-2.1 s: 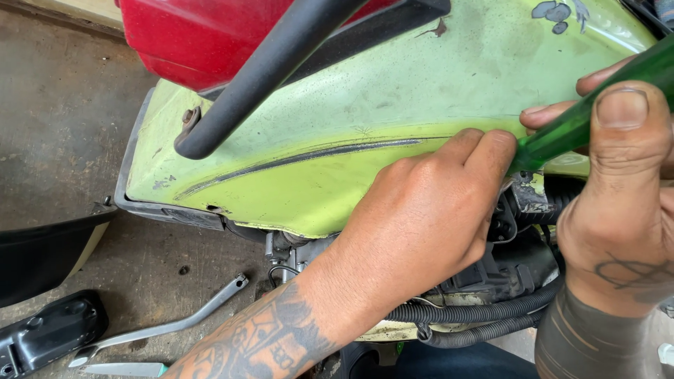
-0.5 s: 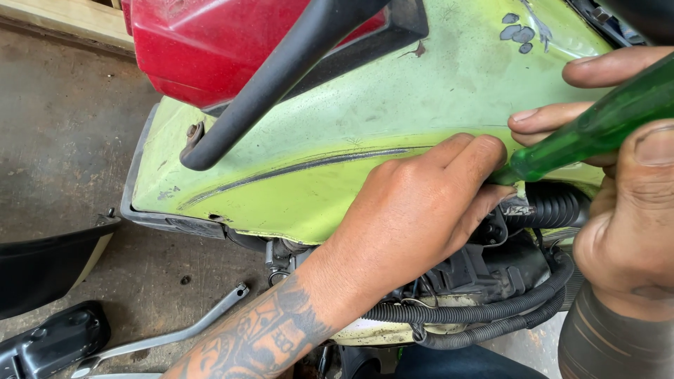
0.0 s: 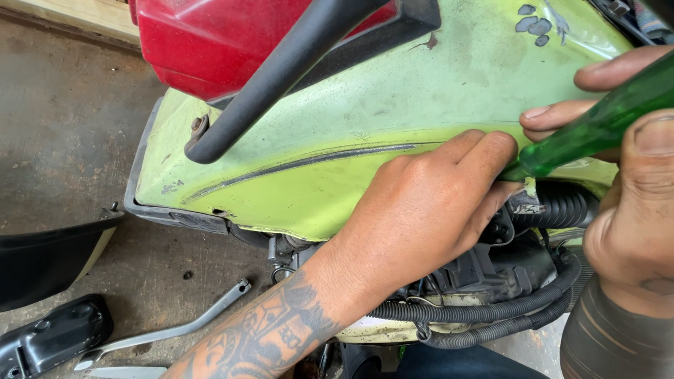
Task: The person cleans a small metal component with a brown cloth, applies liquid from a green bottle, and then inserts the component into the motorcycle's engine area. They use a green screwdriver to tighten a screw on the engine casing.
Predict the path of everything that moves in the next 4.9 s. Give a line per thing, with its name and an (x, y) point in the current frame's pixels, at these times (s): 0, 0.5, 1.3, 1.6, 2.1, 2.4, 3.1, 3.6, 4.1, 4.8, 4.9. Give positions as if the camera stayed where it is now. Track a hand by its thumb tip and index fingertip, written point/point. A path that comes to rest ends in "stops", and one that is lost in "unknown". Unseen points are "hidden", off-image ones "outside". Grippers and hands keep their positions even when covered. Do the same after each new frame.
green-handled screwdriver: (579, 139) (602, 99) (532, 111) (543, 102) (590, 133) (576, 123) (584, 115) (562, 115) (602, 138) (607, 117) (607, 115)
left hand: (503, 186)/(495, 154) (501, 181)/(496, 155) (494, 186)/(475, 167) (498, 186)/(500, 140) (518, 201)/(519, 174) (505, 193)/(500, 163) (510, 184)/(526, 144) (515, 186)/(518, 158) (528, 199)/(552, 152) (529, 198)/(535, 140) (514, 193)/(534, 159)
right hand: (669, 116)/(597, 89) (558, 92)/(621, 79) (593, 126)/outside (526, 140)/outside (549, 148)/outside (492, 110)/(652, 10) (588, 146)/outside (570, 143)/(643, 2) (577, 157)/outside (535, 105)/outside (574, 126)/(665, 33)

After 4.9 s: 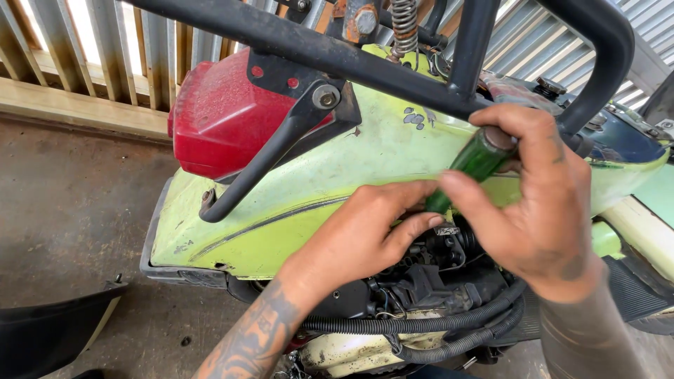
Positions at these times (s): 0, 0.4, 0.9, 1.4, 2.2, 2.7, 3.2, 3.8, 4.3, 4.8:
green-handled screwdriver: (471, 166) (458, 163) (474, 166) (456, 172) (467, 177) (452, 171) (452, 175) (452, 176) outside outside
left hand: (428, 223)/(439, 198) (435, 221)/(436, 191) (439, 223)/(435, 198) (439, 225)/(437, 197) (451, 232)/(445, 211) (445, 216)/(437, 198) (438, 224)/(444, 204) (447, 224)/(438, 201) outside outside
right hand: (453, 174)/(482, 119) (425, 163)/(488, 105) (428, 164)/(482, 115) (441, 179)/(460, 111) (459, 188)/(472, 113) (468, 183)/(451, 111) (451, 184)/(460, 123) (455, 189)/(461, 116) outside outside

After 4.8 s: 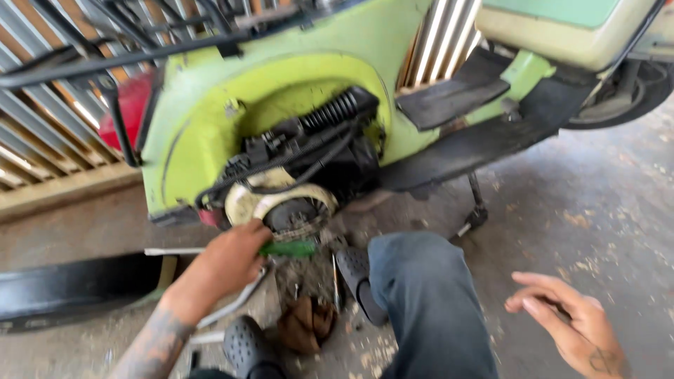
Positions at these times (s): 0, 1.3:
green-handled screwdriver: (280, 249) (183, 325)
left hand: (256, 258)/(263, 244) (166, 337)/(171, 327)
right hand: (530, 306)/(517, 281) (401, 314)/(394, 313)

